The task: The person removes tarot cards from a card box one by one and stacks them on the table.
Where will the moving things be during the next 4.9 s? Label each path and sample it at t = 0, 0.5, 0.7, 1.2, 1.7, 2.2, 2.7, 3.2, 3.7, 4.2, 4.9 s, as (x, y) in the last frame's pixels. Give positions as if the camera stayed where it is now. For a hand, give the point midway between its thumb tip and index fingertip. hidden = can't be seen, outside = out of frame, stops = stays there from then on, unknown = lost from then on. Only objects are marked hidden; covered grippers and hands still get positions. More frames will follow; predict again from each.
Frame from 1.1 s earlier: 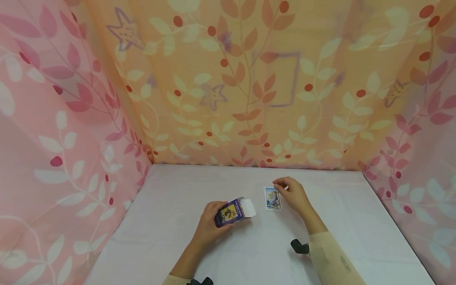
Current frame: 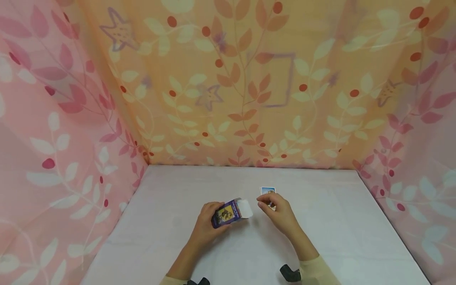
right hand: (258, 203) (250, 209) (249, 211) (246, 215) (243, 217) (243, 218) (243, 218) (245, 216) (246, 213) (246, 213) (253, 207)

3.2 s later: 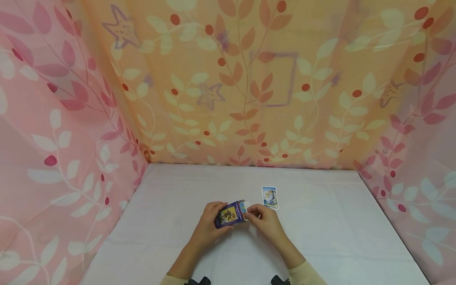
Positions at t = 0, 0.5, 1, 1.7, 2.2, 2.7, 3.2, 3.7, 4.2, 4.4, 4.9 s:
tarot card with red figure on green grass: (243, 209) (243, 209) (243, 208) (246, 206) (248, 204) (251, 203) (255, 202) (260, 201) (264, 200) (265, 199) (267, 198)
right hand: (246, 215) (247, 212) (247, 212) (254, 206) (260, 202) (265, 200) (270, 197) (275, 195) (278, 194) (279, 193) (281, 190)

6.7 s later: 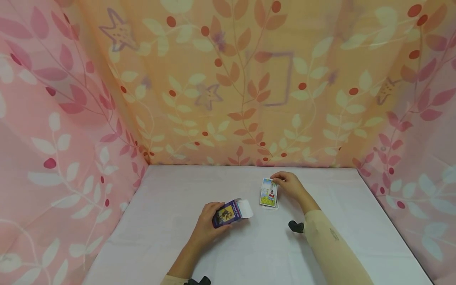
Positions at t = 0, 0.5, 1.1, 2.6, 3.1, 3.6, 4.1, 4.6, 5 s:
right hand: (272, 179) (271, 182) (271, 184) (270, 186) (270, 184) (270, 186) (268, 187) (265, 192) (264, 197)

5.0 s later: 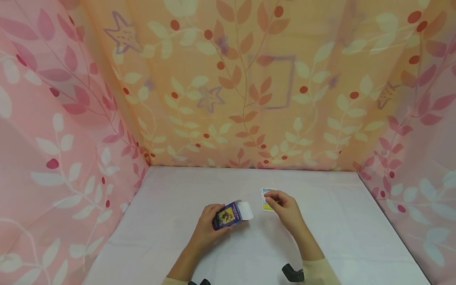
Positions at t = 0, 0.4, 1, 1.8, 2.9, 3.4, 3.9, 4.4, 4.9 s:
right hand: (265, 199) (258, 204) (253, 209) (244, 218) (243, 220) (244, 219) (245, 217) (248, 215) (253, 210)

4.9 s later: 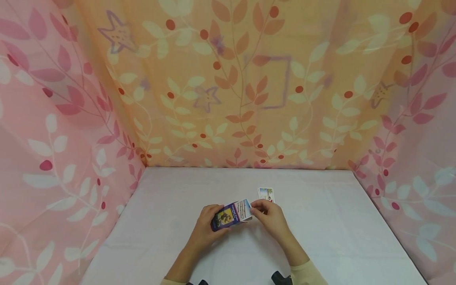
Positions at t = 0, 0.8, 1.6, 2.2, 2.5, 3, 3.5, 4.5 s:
white tarot card with printed text: (242, 210) (247, 207) (252, 205) (256, 202) (258, 200) (261, 197) (263, 193) (266, 195)
right hand: (250, 210) (257, 204) (265, 199) (269, 194) (271, 190) (272, 186) (273, 181) (271, 182)

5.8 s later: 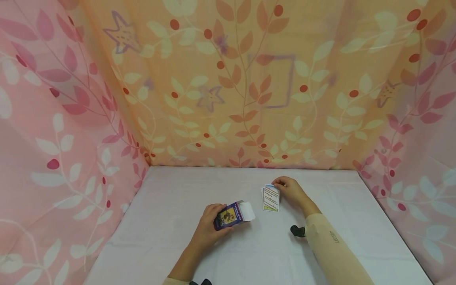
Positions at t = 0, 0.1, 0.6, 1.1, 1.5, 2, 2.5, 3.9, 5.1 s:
right hand: (274, 185) (274, 185) (273, 185) (272, 186) (272, 186) (272, 187) (272, 185) (267, 192) (252, 212)

